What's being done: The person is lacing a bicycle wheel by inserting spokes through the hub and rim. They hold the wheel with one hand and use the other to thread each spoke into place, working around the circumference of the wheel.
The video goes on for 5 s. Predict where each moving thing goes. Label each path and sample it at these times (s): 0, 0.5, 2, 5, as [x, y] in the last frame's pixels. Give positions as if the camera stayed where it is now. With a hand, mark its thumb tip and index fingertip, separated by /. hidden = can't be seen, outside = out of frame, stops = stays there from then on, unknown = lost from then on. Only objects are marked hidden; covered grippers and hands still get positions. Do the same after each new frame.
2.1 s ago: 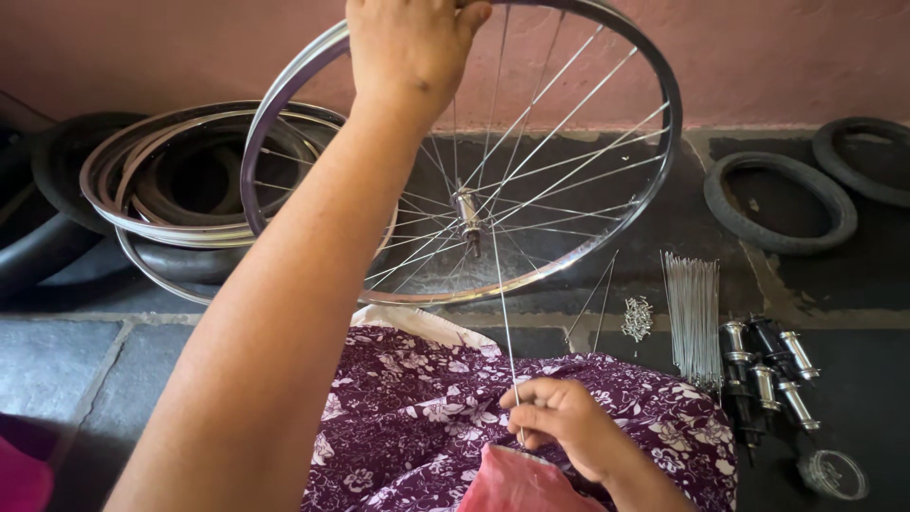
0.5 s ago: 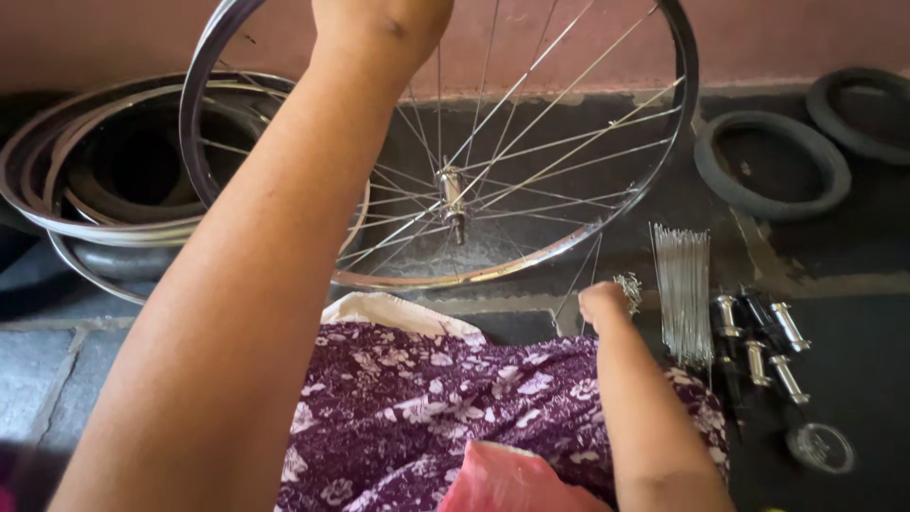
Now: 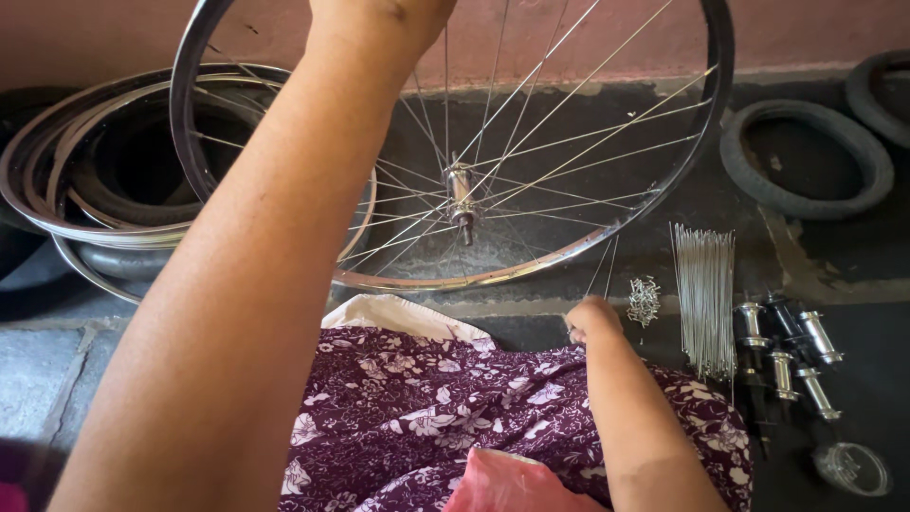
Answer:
spoked bicycle wheel: hidden hidden [472, 132] [452, 122]
thin metal spoke: [593, 277] [638, 247] [473, 322] hidden
thin metal spoke: [609, 280] [609, 280] [609, 280] [766, 248]
right hand: [565, 323]/[568, 328] [598, 309]/[596, 303] [499, 360]/[493, 353] [645, 310]/[641, 312]

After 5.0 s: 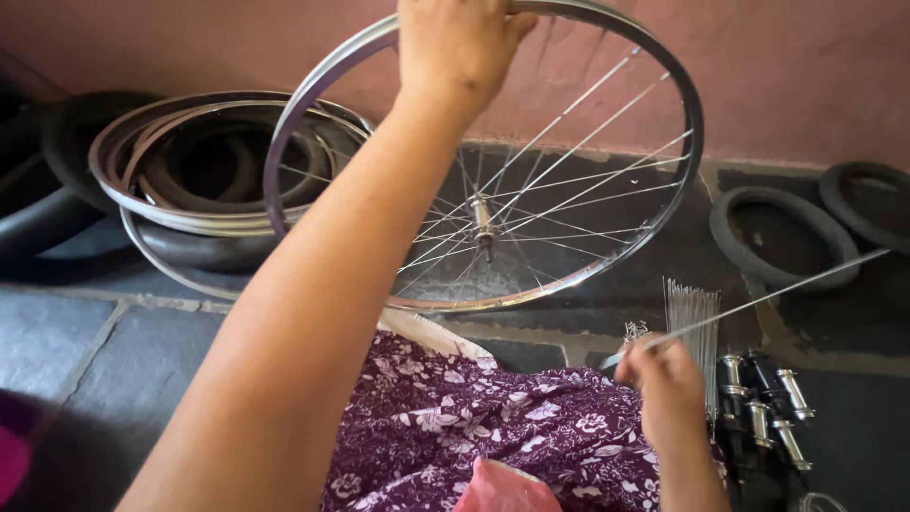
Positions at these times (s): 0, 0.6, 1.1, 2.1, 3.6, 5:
spoked bicycle wheel: [485, 159] [496, 168] [515, 168] [512, 168] [570, 160] [481, 163]
thin metal spoke: [746, 306] [525, 354] [495, 320] [491, 299] hidden hidden
left hand: [532, 22]/[502, 9] [565, 33]/outside [615, 37]/[587, 2] [606, 37]/[578, 3] [395, 146]/[383, 132] [426, 80]/[402, 47]
right hand: [636, 352]/[632, 354] [538, 463]/[527, 458] [497, 384]/[489, 383] [492, 359]/[482, 360] [665, 402]/[682, 404] [694, 455]/[685, 448]

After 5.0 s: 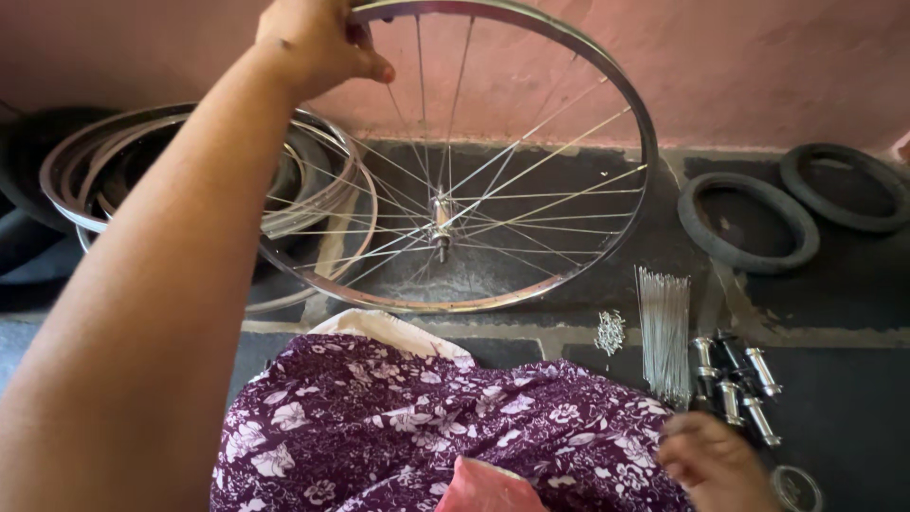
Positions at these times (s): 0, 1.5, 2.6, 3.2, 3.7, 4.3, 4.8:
spoked bicycle wheel: [448, 162] [464, 166] [467, 161] [464, 158] [461, 158] [457, 158] [453, 160]
thin metal spoke: hidden hidden hidden hidden hidden [700, 337] [612, 337]
left hand: [386, 82]/[360, 50] [409, 95]/[408, 26] [442, 81]/[427, 30] [467, 60]/[444, 34] unknown
right hand: [675, 439]/[667, 433] [454, 364]/[455, 366] [582, 298]/[585, 286] [641, 387]/[653, 384] [656, 379]/[673, 368] [690, 354]/[693, 359] [637, 397]/[624, 400]

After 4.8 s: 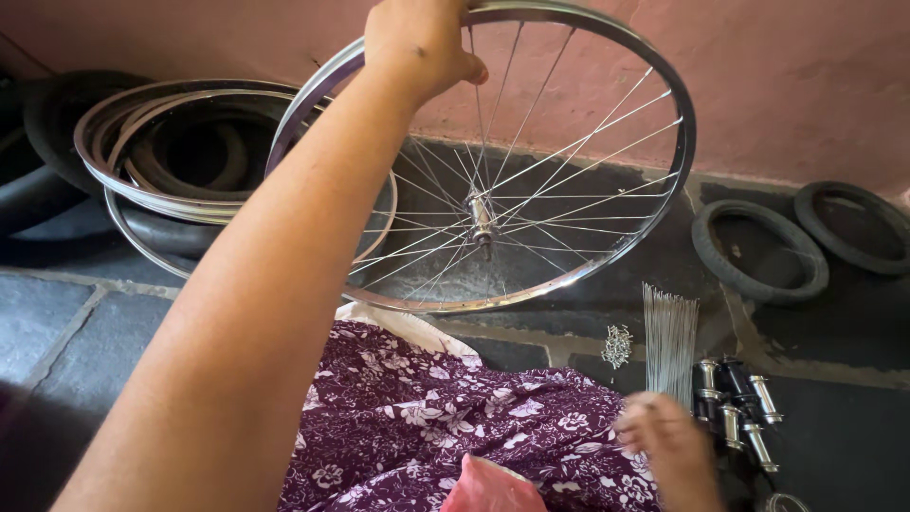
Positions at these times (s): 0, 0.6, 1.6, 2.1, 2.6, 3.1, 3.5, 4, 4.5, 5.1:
thin metal spoke: [615, 352] [480, 339] [494, 343] [503, 345] [486, 266] [488, 260] [488, 282] [488, 274] [477, 263] hidden
left hand: [480, 80]/[471, 20] [498, 89]/[505, 15] [501, 89]/[506, 14] [503, 88]/[502, 20] [503, 90]/[511, 19] [502, 87]/[510, 13] [502, 89]/[510, 13] [501, 89]/[510, 15] [499, 92]/[506, 19] [496, 91]/[502, 20]
right hand: [636, 413]/[623, 415] [469, 443]/[463, 430] [518, 429]/[515, 424] [501, 408]/[489, 379] [478, 329]/[474, 311] [483, 323]/[476, 306] [480, 338]/[476, 321] [477, 330]/[473, 311] [448, 346]/[444, 311] [504, 261]/[519, 236]

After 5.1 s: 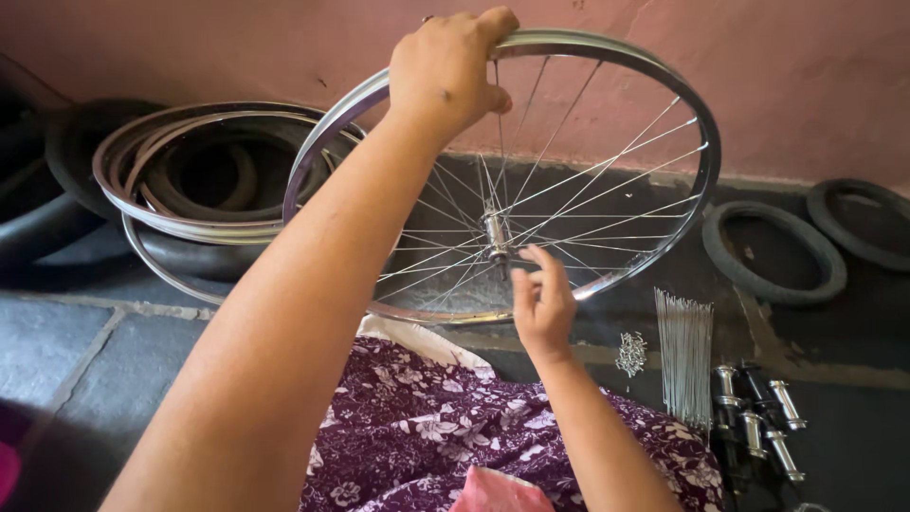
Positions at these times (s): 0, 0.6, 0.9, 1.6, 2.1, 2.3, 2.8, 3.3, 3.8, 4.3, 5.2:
spoked bicycle wheel: [500, 179] [497, 181] [499, 181] [547, 182] [561, 174] [527, 172] [478, 172] [483, 171] [477, 173] [573, 200] [506, 184]
thin metal spoke: hidden hidden hidden hidden hidden hidden hidden hidden [676, 315] [549, 382] [512, 344]
left hand: [500, 104]/[504, 36] [498, 107]/[499, 41] [503, 107]/[503, 41] [565, 100]/[558, 35] [406, 182]/[384, 151] [431, 106]/[416, 63] [461, 101]/[481, 29] [469, 93]/[453, 62] [478, 102]/[490, 42] [724, 107]/[741, 106] [557, 65]/[564, 54]
right hand: [514, 270]/[528, 245] [547, 281]/[525, 240] [543, 283]/[521, 248] [647, 378]/[657, 370] [636, 372]/[640, 366] [636, 375]/[644, 371] [654, 393]/[671, 385] [667, 397]/[678, 406] [654, 415]/[653, 396] [556, 485]/[549, 455] [525, 453]/[516, 421]

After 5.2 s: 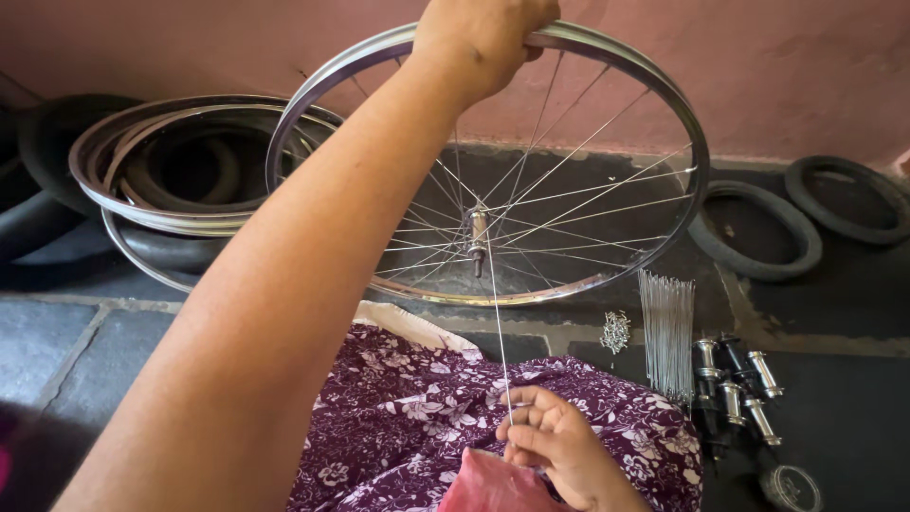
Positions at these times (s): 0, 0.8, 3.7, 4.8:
spoked bicycle wheel: [486, 168] [504, 174] hidden [482, 161]
left hand: [532, 47]/[538, 35] [559, 48]/[575, 43] unknown
right hand: [513, 432]/[504, 402] [504, 394]/[498, 365] [652, 391]/[663, 400] [713, 402]/[713, 401]

